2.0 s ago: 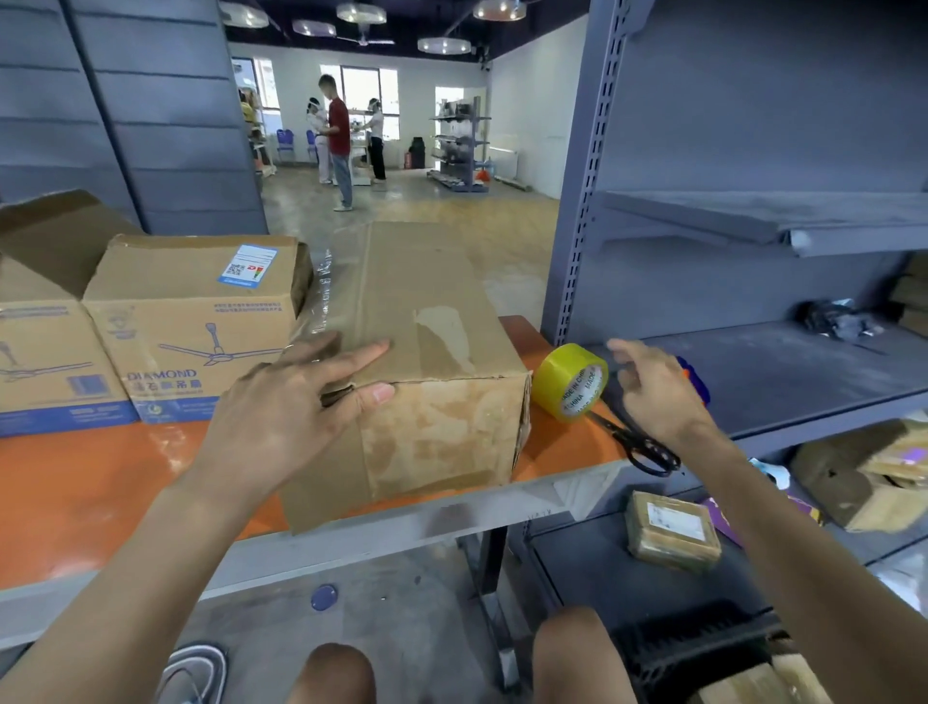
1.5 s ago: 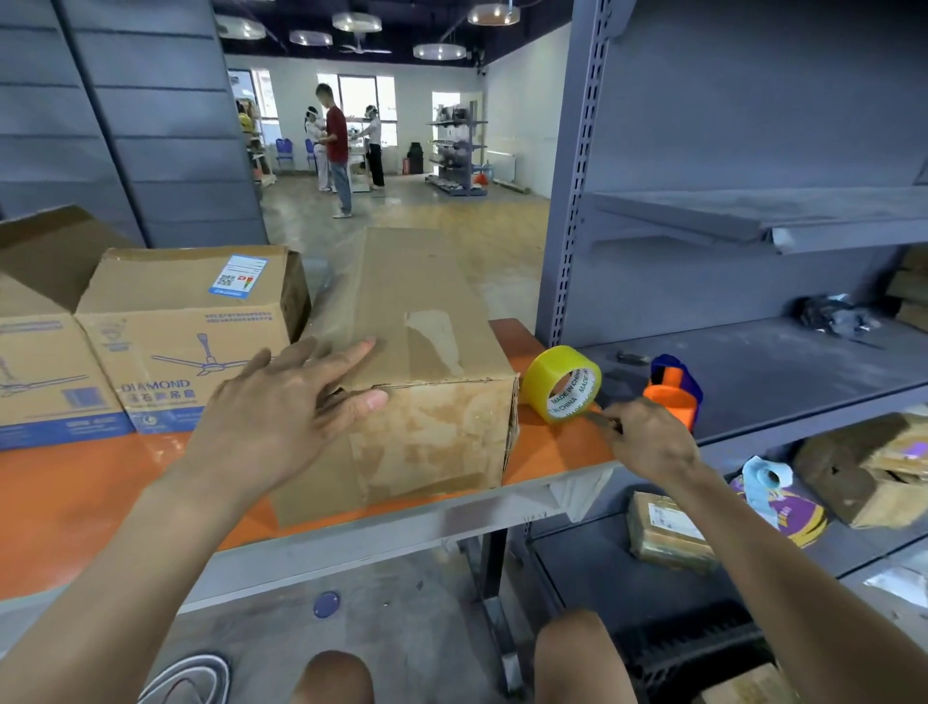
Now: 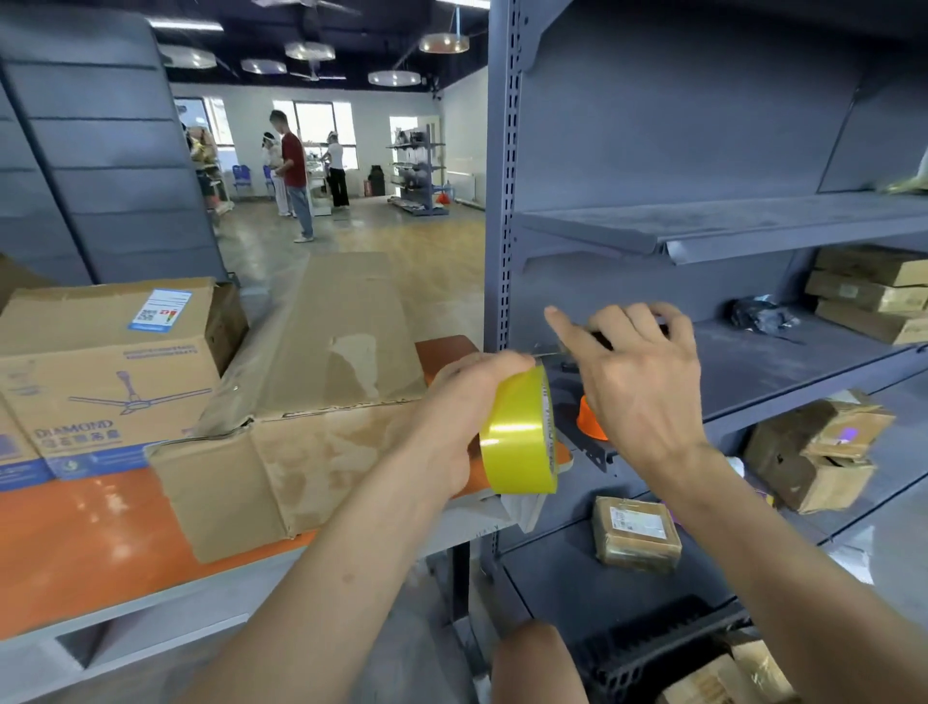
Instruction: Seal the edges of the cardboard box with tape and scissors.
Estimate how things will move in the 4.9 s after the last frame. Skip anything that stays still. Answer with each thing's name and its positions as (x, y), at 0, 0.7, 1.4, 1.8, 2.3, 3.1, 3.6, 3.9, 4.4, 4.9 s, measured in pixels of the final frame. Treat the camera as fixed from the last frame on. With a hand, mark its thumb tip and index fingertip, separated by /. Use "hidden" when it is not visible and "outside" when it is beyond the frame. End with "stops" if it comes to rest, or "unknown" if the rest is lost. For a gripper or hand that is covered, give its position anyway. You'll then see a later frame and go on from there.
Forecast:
yellow tape roll: (519, 431) (440, 475) (410, 439) (396, 501) (314, 502) (278, 492) (280, 495) (277, 494) (280, 492) (291, 493)
black-handled scissors: (587, 345) hidden hidden hidden (485, 461) stops
left hand: (546, 357)/(531, 372) (447, 398)/(455, 404) (395, 351)/(401, 355) (343, 339)/(346, 342) (275, 362)/(279, 364) (292, 362)/(288, 366) (270, 368)/(270, 316) (295, 397)/(311, 387) (232, 463)/(247, 385) (247, 451)/(243, 413)
right hand: (614, 340)/(569, 302) (491, 428)/(501, 398) (373, 428)/(391, 360) (364, 426)/(380, 403) (282, 455)/(305, 413) (244, 444)/(247, 417) (245, 448)/(250, 418) (244, 451)/(246, 418) (249, 448)/(250, 412) (266, 456)/(264, 419)

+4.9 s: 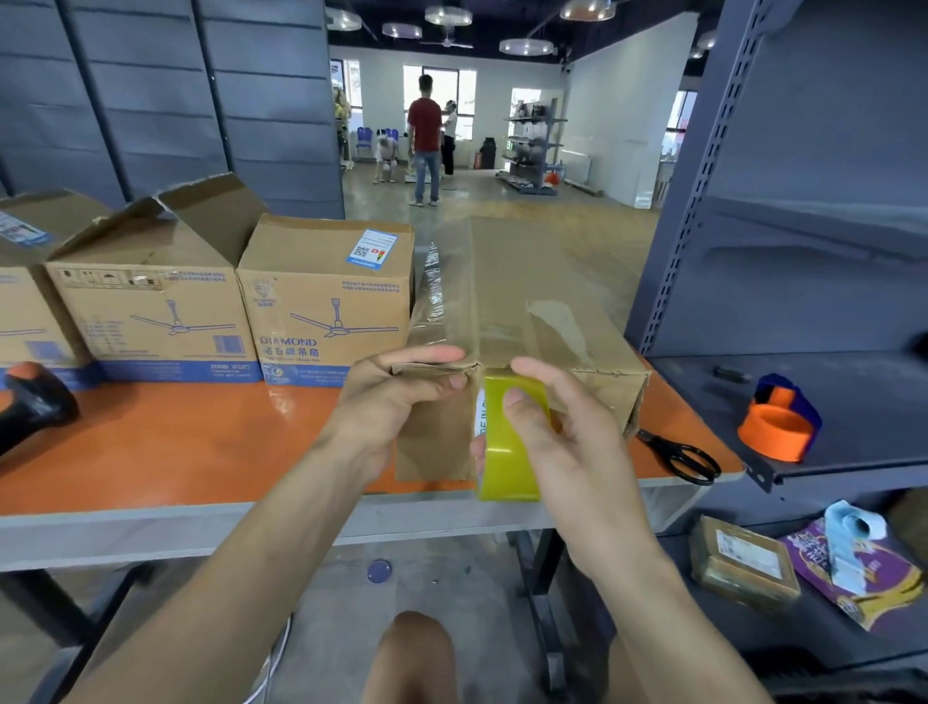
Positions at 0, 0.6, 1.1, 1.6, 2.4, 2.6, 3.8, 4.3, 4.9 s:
yellow tape roll: (513, 437) (511, 445) (504, 446) (503, 455) (496, 495) stops
black-handled scissors: (666, 449) (666, 449) (666, 449) (666, 449) (666, 449) (666, 449) (670, 442) (684, 451) (649, 453)
left hand: (466, 389)/(463, 354) (451, 369)/(455, 347) (486, 363)/(511, 350) (503, 374)/(518, 349) (501, 376)/(526, 344) (510, 369)/(528, 345) (505, 409)/(519, 347) (506, 409)/(509, 404) (490, 419)/(520, 403)
right hand: (510, 397)/(506, 362) (505, 398)/(507, 364) (501, 405)/(500, 367) (490, 440)/(523, 396) (500, 454)/(513, 421) (495, 451)/(513, 420) (700, 461)/(681, 429) (724, 455)/(695, 449) (684, 468)/(649, 452)

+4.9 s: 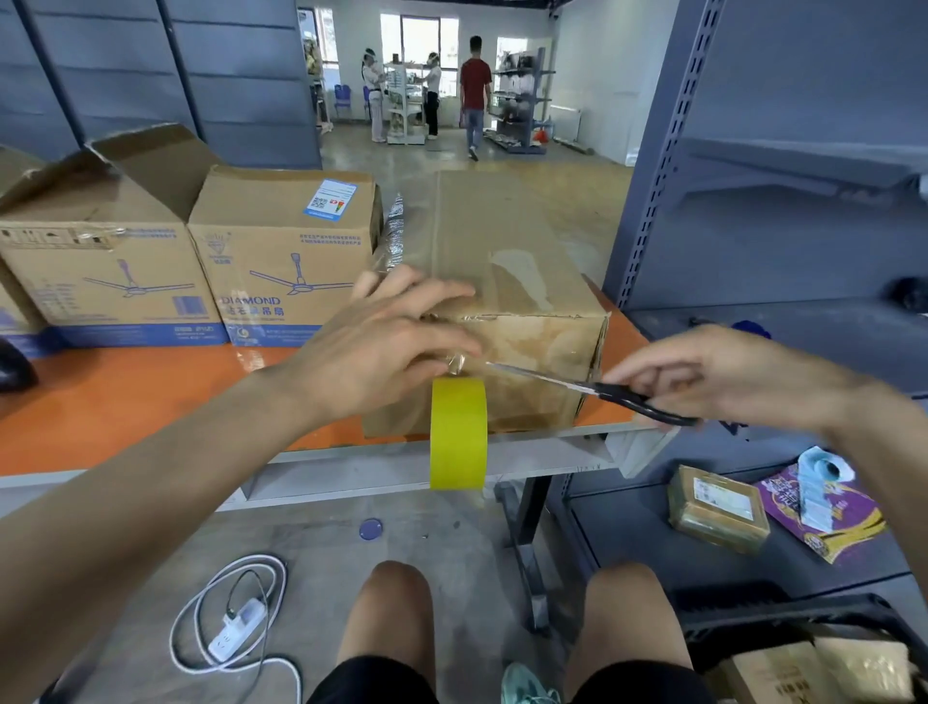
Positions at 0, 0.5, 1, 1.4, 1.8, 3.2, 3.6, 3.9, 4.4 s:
yellow tape roll: (458, 433) (462, 432) (457, 428) (439, 429) (444, 429) (428, 434) (401, 469) (402, 466) (495, 423)
black-handled scissors: (602, 390) (578, 370) (572, 364) (576, 369) (570, 361) (426, 303) (424, 307) (463, 242) (666, 317)
left hand: (449, 365)/(478, 348) (450, 355)/(474, 338) (449, 374)/(440, 371) (458, 352)/(452, 364) (459, 353)/(451, 368) (447, 359)/(439, 367) (429, 402)/(424, 406) (440, 389)/(433, 395) (505, 368)/(502, 370)
right hand: (639, 406)/(603, 391) (605, 387)/(574, 365) (598, 386)/(569, 366) (609, 396)/(573, 368) (600, 381)/(564, 359) (454, 345)/(445, 284) (445, 350)/(452, 292) (439, 298)/(477, 233) (639, 352)/(686, 340)

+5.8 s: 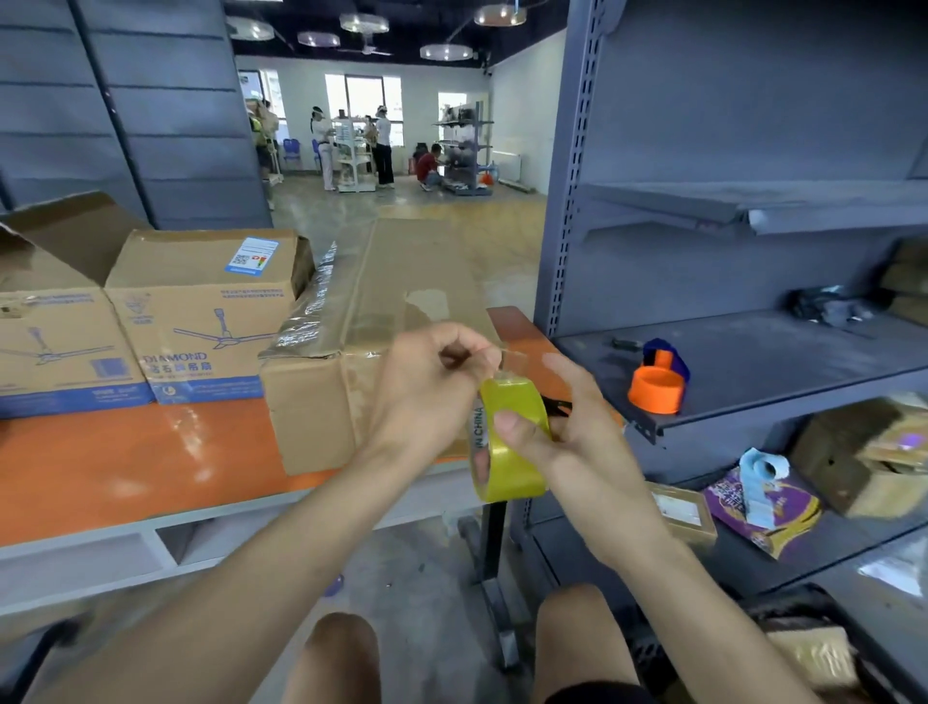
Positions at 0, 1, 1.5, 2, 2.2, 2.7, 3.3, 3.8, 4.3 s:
yellow tape roll: (509, 438) (489, 417) (489, 418) (487, 442) (487, 479) (485, 478) (479, 479) stops
black-handled scissors: (557, 408) (557, 408) (557, 408) (557, 408) (557, 408) (557, 408) (533, 400) (598, 400) (584, 400)
left hand: (492, 353)/(496, 361) (470, 306)/(457, 313) (492, 339)/(499, 338) (484, 343)/(499, 311) (483, 346)/(499, 309) (474, 409)/(482, 421) (479, 413)/(486, 419) (481, 409)/(482, 428) (479, 403)/(478, 431)
right hand: (497, 419)/(533, 357) (486, 376)/(507, 350) (487, 377)/(501, 358) (485, 392)/(494, 387) (481, 418)/(489, 415) (500, 422)/(492, 428) (553, 416)/(564, 412) (626, 424)/(596, 406) (603, 414)/(582, 401)

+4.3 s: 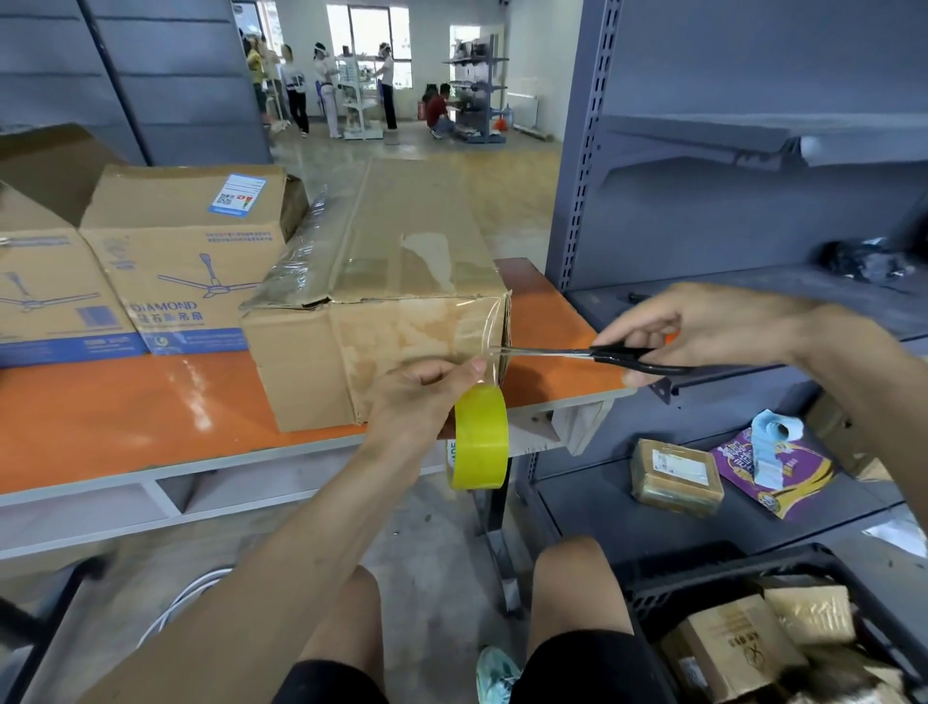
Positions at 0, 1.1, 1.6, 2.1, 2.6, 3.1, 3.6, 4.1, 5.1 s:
yellow tape roll: (478, 435) (472, 439) (453, 461) (447, 454) (437, 444) (428, 444) (420, 440) (390, 458) (325, 443)
black-handled scissors: (599, 354) (578, 349) (619, 370) (549, 358) (534, 368) stops
left hand: (482, 357)/(481, 387) (482, 359)/(481, 381) (480, 383)/(472, 410) (475, 376)/(472, 403) (450, 355)/(468, 391) (440, 341)/(452, 394) (436, 346)/(447, 391) (406, 354)/(420, 403) (328, 330)/(357, 389)
right hand: (618, 371)/(595, 356) (603, 375)/(568, 352) (647, 396)/(615, 376) (560, 368)/(570, 365) (516, 246)/(500, 261) (465, 298)/(457, 266) (483, 306)/(461, 265) (439, 285)/(434, 266) (338, 313)/(346, 275)

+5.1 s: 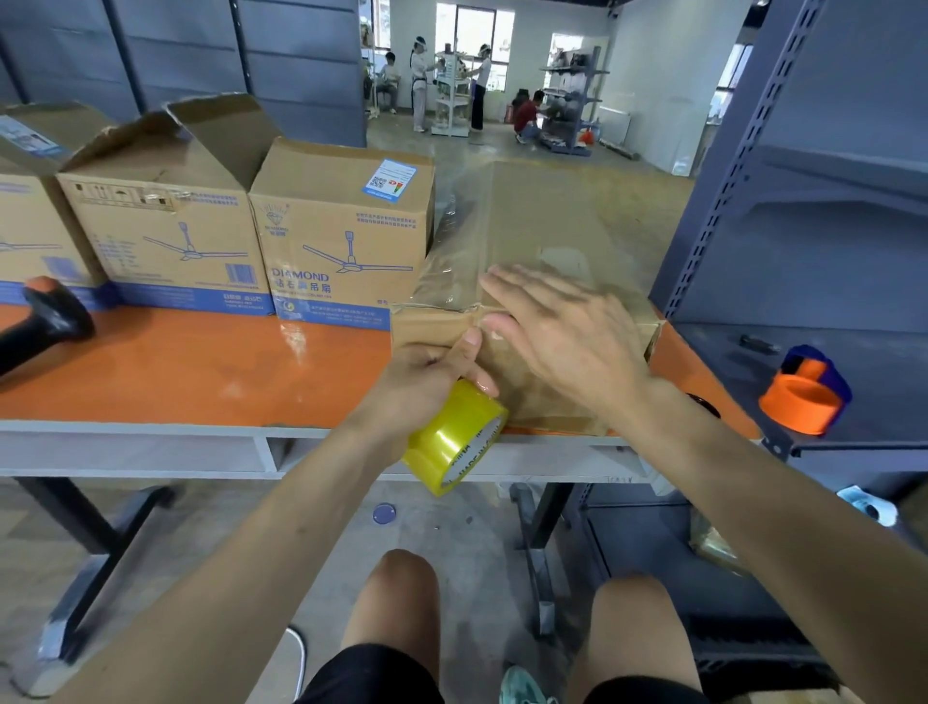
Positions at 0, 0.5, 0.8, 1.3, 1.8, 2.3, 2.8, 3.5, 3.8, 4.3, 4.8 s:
yellow tape roll: (455, 437) (448, 440) (470, 443) (550, 429) (603, 427) (578, 413) (574, 419) (573, 422) (580, 422) (571, 423) (572, 424)
black-handled scissors: (700, 405) (700, 405) (700, 405) (700, 405) (700, 405) (700, 405) (700, 405) (700, 405) (700, 405) (656, 390) (680, 389)
left hand: (476, 326)/(493, 389) (477, 342)/(491, 397) (505, 359)/(512, 390) (555, 351)/(571, 346) (628, 297)/(638, 301) (600, 247)/(599, 251) (594, 265)/(588, 263) (597, 301)/(602, 284) (581, 332)/(570, 346) (579, 354)/(580, 357) (579, 353)/(577, 363)
right hand: (490, 311)/(498, 274) (493, 356)/(495, 263) (521, 335)/(528, 264) (570, 391)/(587, 331) (607, 380)/(618, 341) (595, 350)/(615, 319) (583, 348)/(611, 325) (580, 364)/(603, 351) (657, 375)/(605, 371) (683, 408)/(678, 383) (715, 418)/(712, 395)

